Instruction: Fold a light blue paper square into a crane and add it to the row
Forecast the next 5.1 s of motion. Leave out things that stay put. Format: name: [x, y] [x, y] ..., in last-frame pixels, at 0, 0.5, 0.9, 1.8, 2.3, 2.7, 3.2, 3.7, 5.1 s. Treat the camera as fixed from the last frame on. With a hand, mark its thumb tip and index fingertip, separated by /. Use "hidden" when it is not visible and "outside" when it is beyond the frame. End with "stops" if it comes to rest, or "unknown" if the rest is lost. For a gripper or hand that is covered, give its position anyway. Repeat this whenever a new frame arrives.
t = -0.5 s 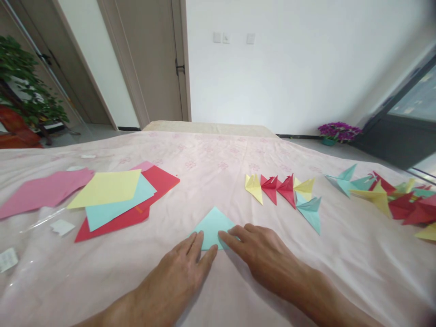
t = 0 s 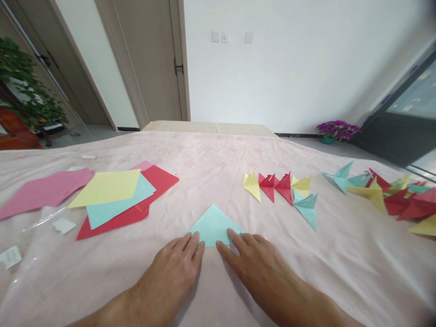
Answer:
light blue paper square: [214, 228] [213, 230] [213, 230] [216, 227] [214, 238] [220, 230] [219, 226] [222, 218] [217, 225]
left hand: [185, 259]/[204, 246] [165, 268]/[185, 250] [162, 272]/[178, 255] [189, 239]/[184, 230] [195, 234]/[198, 222] [193, 234]/[204, 225] [193, 232]/[201, 218] [194, 235]/[206, 222] [192, 233]/[203, 234]
right hand: [244, 262]/[222, 246] [255, 256]/[248, 261] [250, 253]/[250, 261] [242, 233]/[246, 232] [250, 241]/[238, 239] [249, 232]/[234, 223] [244, 228]/[232, 218] [254, 233]/[232, 214] [252, 245]/[232, 236]

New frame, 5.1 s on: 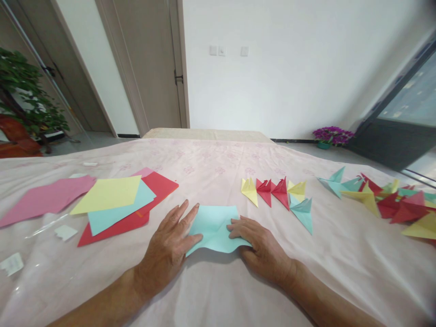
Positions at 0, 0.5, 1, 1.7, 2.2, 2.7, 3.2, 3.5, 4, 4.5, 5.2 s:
light blue paper square: [215, 230] [212, 223] [213, 224] [213, 225] [213, 225] [216, 226] [218, 241] [216, 234] stops
left hand: [191, 238]/[202, 238] [197, 239]/[198, 238] [196, 238]/[200, 232] [195, 236]/[196, 235] [195, 238]/[199, 235] [194, 237]/[199, 232] [193, 245]/[202, 245] [185, 236]/[190, 237] [195, 254]/[202, 246] [185, 236]/[194, 241] [195, 245]/[204, 242]
right hand: [250, 249]/[230, 240] [238, 236]/[229, 233] [237, 233]/[232, 239] [237, 234]/[232, 238] [235, 238]/[230, 238] [239, 236]/[234, 236] [244, 243]/[230, 240] [247, 230]/[235, 225] [256, 241]/[240, 236] [253, 241]/[245, 245] [242, 243]/[232, 242]

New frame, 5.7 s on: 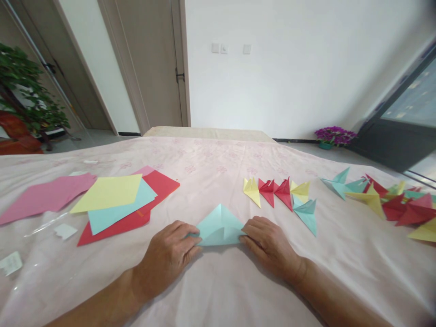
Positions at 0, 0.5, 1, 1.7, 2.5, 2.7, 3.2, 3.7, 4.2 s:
left hand: [199, 244]/[200, 245] [195, 233]/[190, 241] [193, 231]/[189, 239] [191, 226]/[188, 236] [201, 238]/[186, 242] [199, 234]/[188, 241] [198, 233]/[187, 239] [206, 242]/[187, 242] [201, 234]/[190, 241]
right hand: [241, 236]/[247, 245] [243, 232]/[233, 219] [243, 230]/[232, 227] [243, 227]/[231, 223] stops

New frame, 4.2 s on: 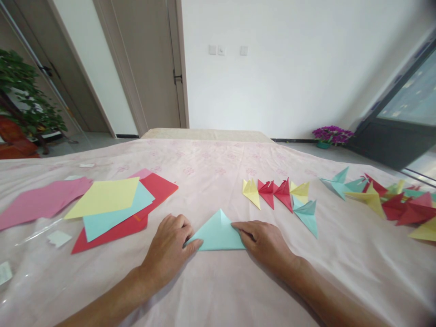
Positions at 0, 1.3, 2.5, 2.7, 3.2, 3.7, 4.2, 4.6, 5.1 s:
left hand: [200, 238]/[188, 246] [191, 237]/[204, 236] [201, 270]/[217, 253] [192, 270]/[208, 253] [168, 268]/[187, 254] [154, 270]/[178, 252] [155, 267]/[176, 243] [151, 271]/[176, 242] [155, 272]/[179, 244]
right hand: [244, 232]/[232, 226] [241, 231]/[232, 227] [247, 264]/[226, 242] [254, 270]/[235, 245] [282, 271]/[264, 242] [294, 273]/[270, 242] [298, 266]/[288, 244] stops

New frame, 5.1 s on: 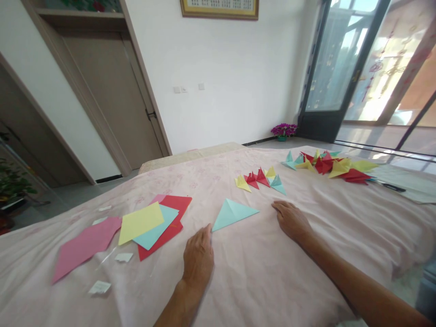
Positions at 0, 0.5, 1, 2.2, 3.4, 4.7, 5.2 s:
light blue paper square: [232, 213] [232, 213] [232, 213] [230, 215] [236, 215] [233, 223] [233, 223]
left hand: [203, 247]/[211, 226] [205, 246]/[213, 230] [204, 246]/[213, 231] [211, 238]/[214, 225] [219, 229]/[223, 225] [210, 234]/[222, 226] [211, 231]/[223, 224]
right hand: [280, 212]/[272, 205] [279, 212]/[271, 205] [279, 212]/[271, 205] [255, 217]/[247, 205] [259, 219]/[247, 215] [259, 221]/[244, 219] [256, 220]/[245, 221]

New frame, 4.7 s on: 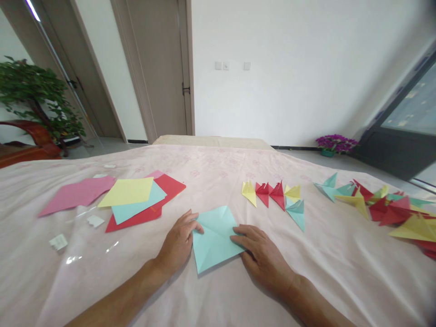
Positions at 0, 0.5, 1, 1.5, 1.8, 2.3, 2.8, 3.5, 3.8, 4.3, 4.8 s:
left hand: [184, 237]/[201, 234] [187, 234]/[203, 232] [194, 232]/[207, 226] [190, 231]/[206, 232] [203, 266]/[211, 260] [194, 250]/[196, 256] [192, 242]/[190, 251] [187, 243]/[190, 235] [185, 242]/[189, 234] [189, 240]/[192, 235] [202, 256]/[200, 241]
right hand: [248, 251]/[230, 239] [245, 249]/[230, 242] [239, 265]/[227, 264] [238, 267]/[223, 263] [234, 260]/[225, 258] [235, 249]/[230, 253] [231, 235]/[226, 220] [229, 239]/[222, 238] [229, 239]/[222, 238] [230, 241]/[221, 234] [235, 241]/[225, 220]

